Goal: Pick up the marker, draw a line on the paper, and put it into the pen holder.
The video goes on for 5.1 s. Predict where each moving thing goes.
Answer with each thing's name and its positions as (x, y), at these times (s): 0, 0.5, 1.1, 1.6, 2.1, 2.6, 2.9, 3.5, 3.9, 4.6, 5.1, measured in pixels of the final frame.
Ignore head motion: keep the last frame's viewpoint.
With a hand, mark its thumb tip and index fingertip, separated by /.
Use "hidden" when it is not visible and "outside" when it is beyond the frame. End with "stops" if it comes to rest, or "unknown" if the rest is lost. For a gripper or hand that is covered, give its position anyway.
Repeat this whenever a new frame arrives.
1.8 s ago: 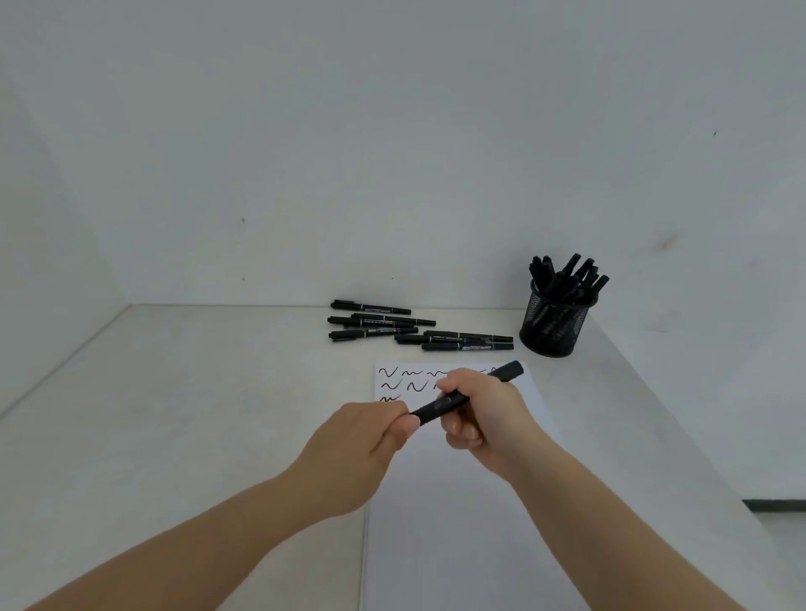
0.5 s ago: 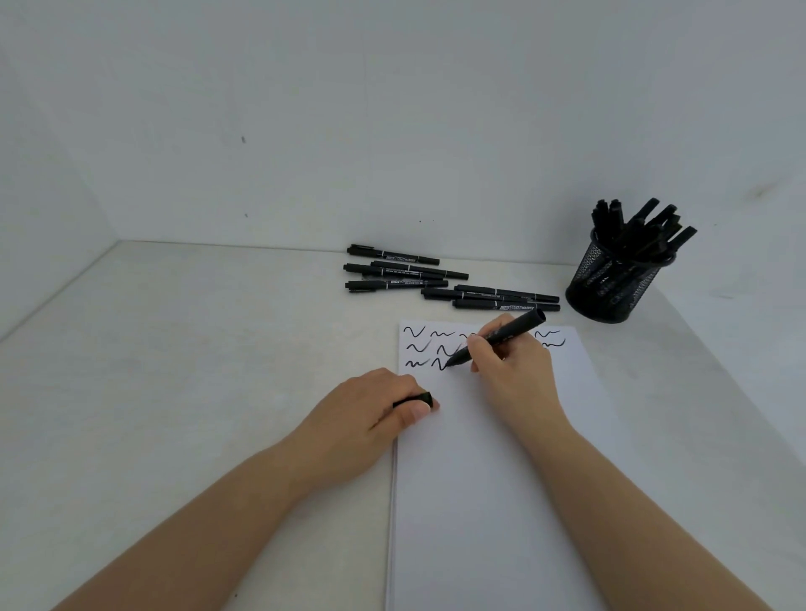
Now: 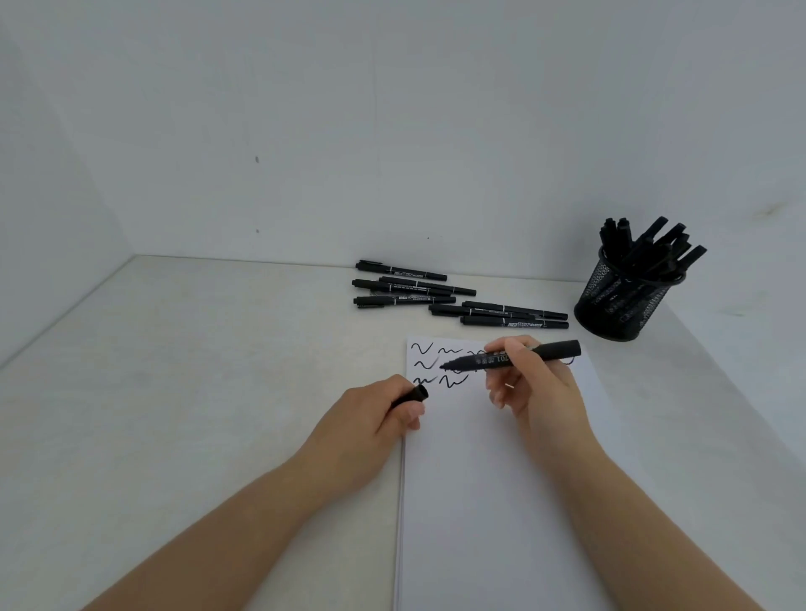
thick black marker: (510, 358) (466, 380) (464, 383) (464, 372) (479, 375) (679, 229) (700, 216) (642, 264) hidden hidden hidden
black twin-tip marker: (514, 322) (514, 322) (514, 322) (514, 322) (514, 322) (514, 322) (514, 322) (516, 325) (492, 316) (529, 316) (500, 335)
left hand: (416, 400)/(420, 416) (424, 406)/(424, 419) (413, 405)/(415, 440) (412, 389)/(416, 427) (443, 345)/(427, 392) (489, 308)/(489, 308) (492, 308)/(490, 298) (489, 316)/(484, 307) (484, 309)/(475, 300) (479, 328)/(472, 348) (403, 376)/(414, 401)
right hand: (502, 343)/(486, 356) (465, 361)/(474, 374) (455, 367)/(470, 384) (454, 359)/(465, 377) (477, 386)/(480, 373) (669, 232)/(707, 172) (710, 206)/(742, 142) (639, 251)/(630, 231) (641, 254)/(640, 224) (502, 306)/(494, 334) (474, 333)/(476, 342)

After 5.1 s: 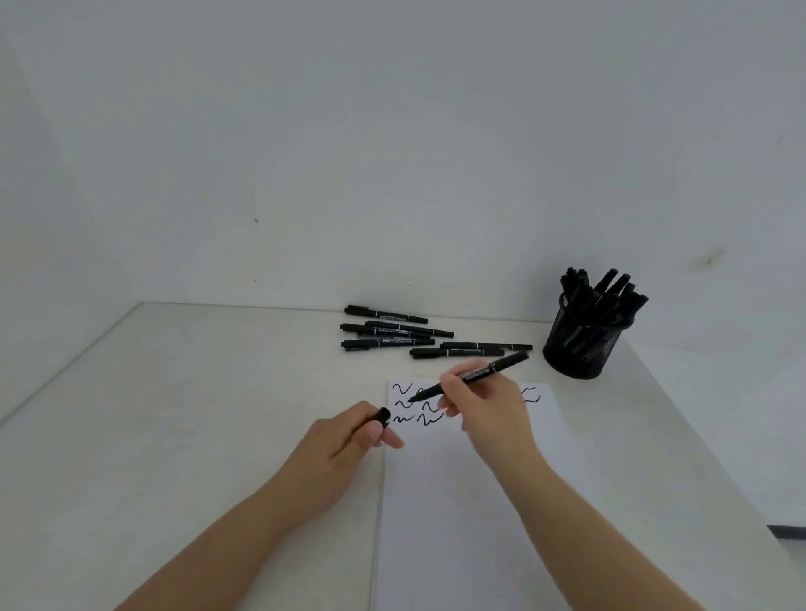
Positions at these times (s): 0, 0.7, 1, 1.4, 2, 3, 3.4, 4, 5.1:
black twin-tip marker: (469, 377) (467, 403) (464, 401) (464, 407) (431, 421) (416, 409) (468, 383) (645, 268) (600, 314)
left hand: (381, 416)/(392, 439) (391, 443)/(400, 454) (390, 442)/(382, 464) (391, 446)/(387, 464) (382, 434)/(387, 457) (370, 412)/(368, 428) (451, 360)/(451, 366) (457, 346)/(453, 333) (440, 342)/(443, 325)
right hand: (445, 376)/(445, 384) (440, 402)/(442, 411) (444, 393)/(437, 403) (446, 396)/(449, 409) (411, 420)/(416, 423) (438, 393)/(442, 387) (463, 396)/(468, 386) (642, 269)/(687, 218) (595, 313)/(603, 280)

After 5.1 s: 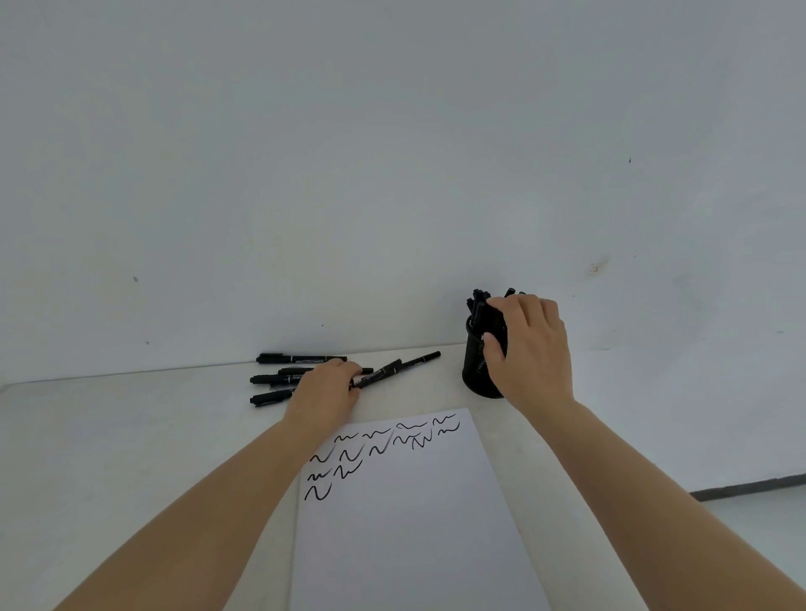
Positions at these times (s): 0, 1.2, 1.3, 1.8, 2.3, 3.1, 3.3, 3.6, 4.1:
black twin-tip marker: (365, 380) (396, 421) (389, 425) (404, 418) (413, 432) (419, 440) (409, 447) (394, 461) (376, 469)
left hand: (356, 382)/(360, 363) (358, 470)/(346, 495) (350, 483)/(349, 511) (323, 490)/(332, 501) (325, 499)/(329, 499) (327, 497)/(326, 496) (329, 499)/(327, 500) (332, 504)/(330, 504) (322, 492)/(326, 519)
right hand: (493, 337)/(496, 304) (376, 415)/(362, 446) (365, 418)/(356, 452) (377, 422)/(370, 428) (388, 441)/(384, 447) (408, 425)/(387, 445) (400, 438)/(381, 454) (382, 447)/(374, 467) (364, 464)/(370, 474)

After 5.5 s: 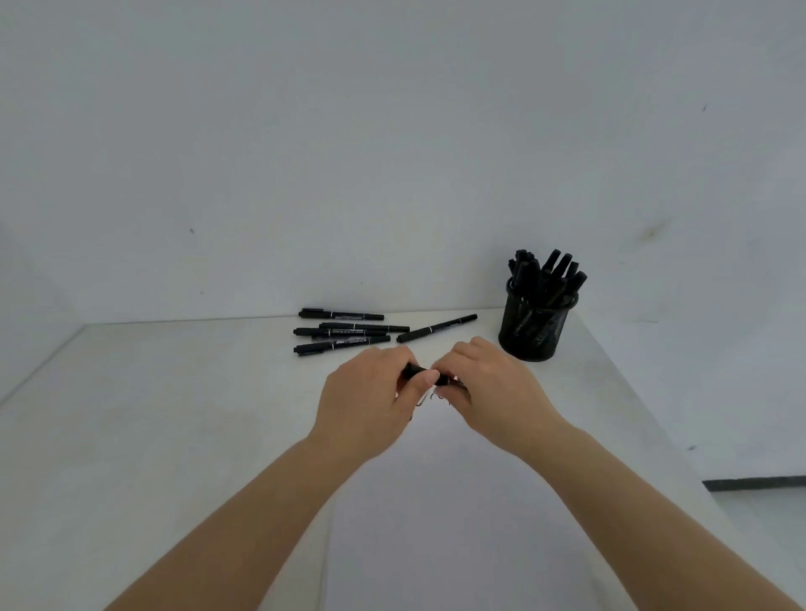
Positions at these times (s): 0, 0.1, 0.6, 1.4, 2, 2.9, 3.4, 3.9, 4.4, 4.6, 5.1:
black twin-tip marker: (441, 378) (462, 365) (584, 269) (547, 287) (544, 295) hidden hidden hidden hidden hidden hidden
black twin-tip marker: (437, 328) (437, 328) (437, 328) (444, 325) (427, 303) (548, 341) (483, 383) (484, 382) (467, 397) (461, 402) (427, 423)
left hand: (432, 364)/(414, 379) (441, 347)/(423, 367) (409, 327)/(405, 324) (422, 329)/(411, 324) (405, 318)/(410, 332) (367, 415)/(356, 437) (393, 446)/(390, 451) (390, 445)/(390, 457) (394, 448)/(382, 465) stops
right hand: (430, 377)/(427, 368) (454, 365)/(453, 354) (595, 258)/(617, 204) (535, 287)/(538, 257) (539, 291)/(544, 259) (531, 331)/(520, 357) (456, 386)/(455, 390) (456, 384)/(457, 391) (456, 387)/(444, 404) (446, 392)/(439, 406) (415, 417)/(416, 427)

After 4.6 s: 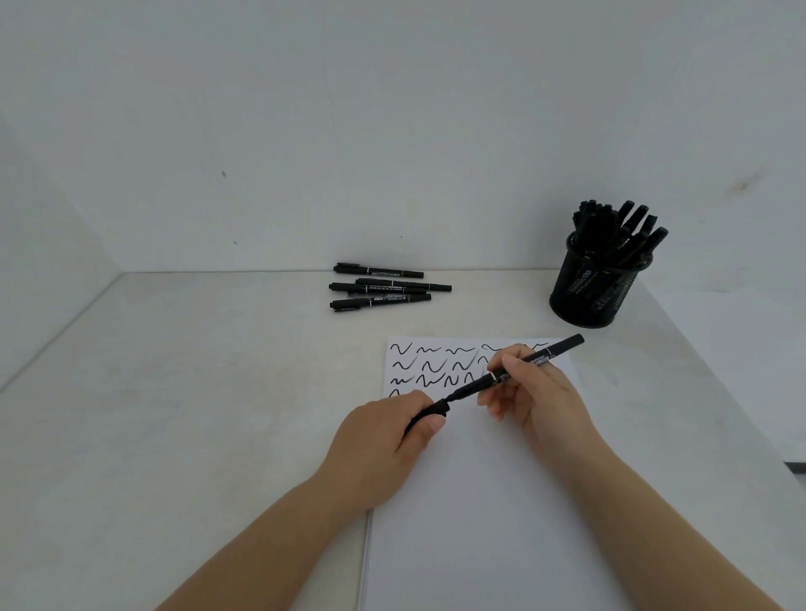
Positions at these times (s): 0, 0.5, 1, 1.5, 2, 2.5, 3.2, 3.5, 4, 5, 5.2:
black twin-tip marker: (516, 368) (478, 388) (483, 389) (461, 377) (452, 391) (553, 292) (636, 207) (608, 230) (601, 257) hidden hidden
black twin-tip marker: (380, 301) (380, 301) (380, 301) (380, 301) (380, 301) (382, 301) (444, 310) (455, 320) (469, 309) (521, 341) (535, 341)
left hand: (439, 413)/(427, 431) (440, 413)/(431, 429) (436, 412)/(435, 441) (421, 396)/(430, 402) (427, 389)/(422, 379) (364, 303)/(362, 289) (417, 313)/(416, 311) (427, 322)/(426, 320) (437, 324)/(440, 328) (480, 359)/(465, 358) (480, 355)/(470, 366)
right hand: (499, 356)/(491, 370) (464, 381)/(466, 391) (462, 389)/(467, 394) (498, 354)/(499, 357) (440, 392)/(436, 382) (544, 293)/(549, 281) (637, 203)/(688, 132) (615, 223)/(632, 180) (603, 246)/(609, 215) (520, 311)/(497, 340) (520, 315)/(503, 346)

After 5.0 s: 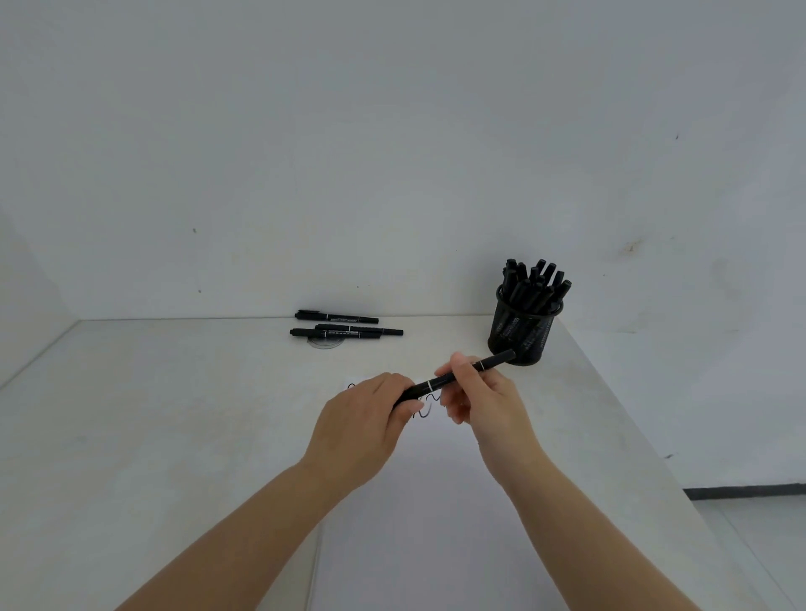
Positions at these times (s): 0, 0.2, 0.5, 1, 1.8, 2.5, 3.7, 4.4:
black twin-tip marker: (453, 377) (464, 376) (554, 363) (502, 368) (494, 390) (462, 403) (425, 427) (405, 422)
left hand: (420, 394)/(409, 395) (420, 390)/(414, 401) (379, 391)/(377, 432) (387, 435)/(384, 452) (394, 441)/(385, 454) (396, 438)/(386, 448) (390, 432)/(384, 469) (379, 411)/(374, 422)
right hand: (452, 352)/(434, 377) (453, 355)/(439, 382) (553, 340)/(535, 360) (495, 354)/(483, 367) (478, 385)/(477, 393) (465, 391)/(461, 402) (425, 427)/(425, 426) (405, 429)/(408, 423)

